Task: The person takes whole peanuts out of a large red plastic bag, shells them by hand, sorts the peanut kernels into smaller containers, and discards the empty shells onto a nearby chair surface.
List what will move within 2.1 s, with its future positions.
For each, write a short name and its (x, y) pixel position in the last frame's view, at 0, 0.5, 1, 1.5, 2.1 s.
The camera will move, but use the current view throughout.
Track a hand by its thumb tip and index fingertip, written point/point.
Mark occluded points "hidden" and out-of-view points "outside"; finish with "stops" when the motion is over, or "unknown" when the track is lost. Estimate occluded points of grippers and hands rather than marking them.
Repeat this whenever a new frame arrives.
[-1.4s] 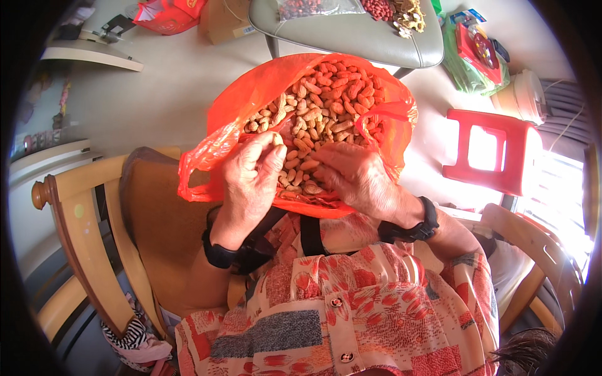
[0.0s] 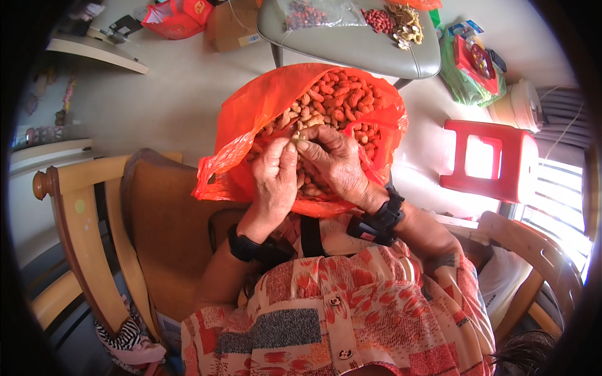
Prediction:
peanut pod with tan shell: (297, 137) (292, 145) (298, 143) (298, 145) (274, 135)
left hand: (292, 145)/(300, 147) (284, 138)/(295, 141) (293, 145)/(301, 147) (297, 151)/(293, 138) (267, 145)/(264, 136)
right hand: (304, 142)/(296, 145) (311, 143)/(300, 142) (310, 142)/(296, 145) (315, 135)/(301, 141) (401, 20)/(388, 17)

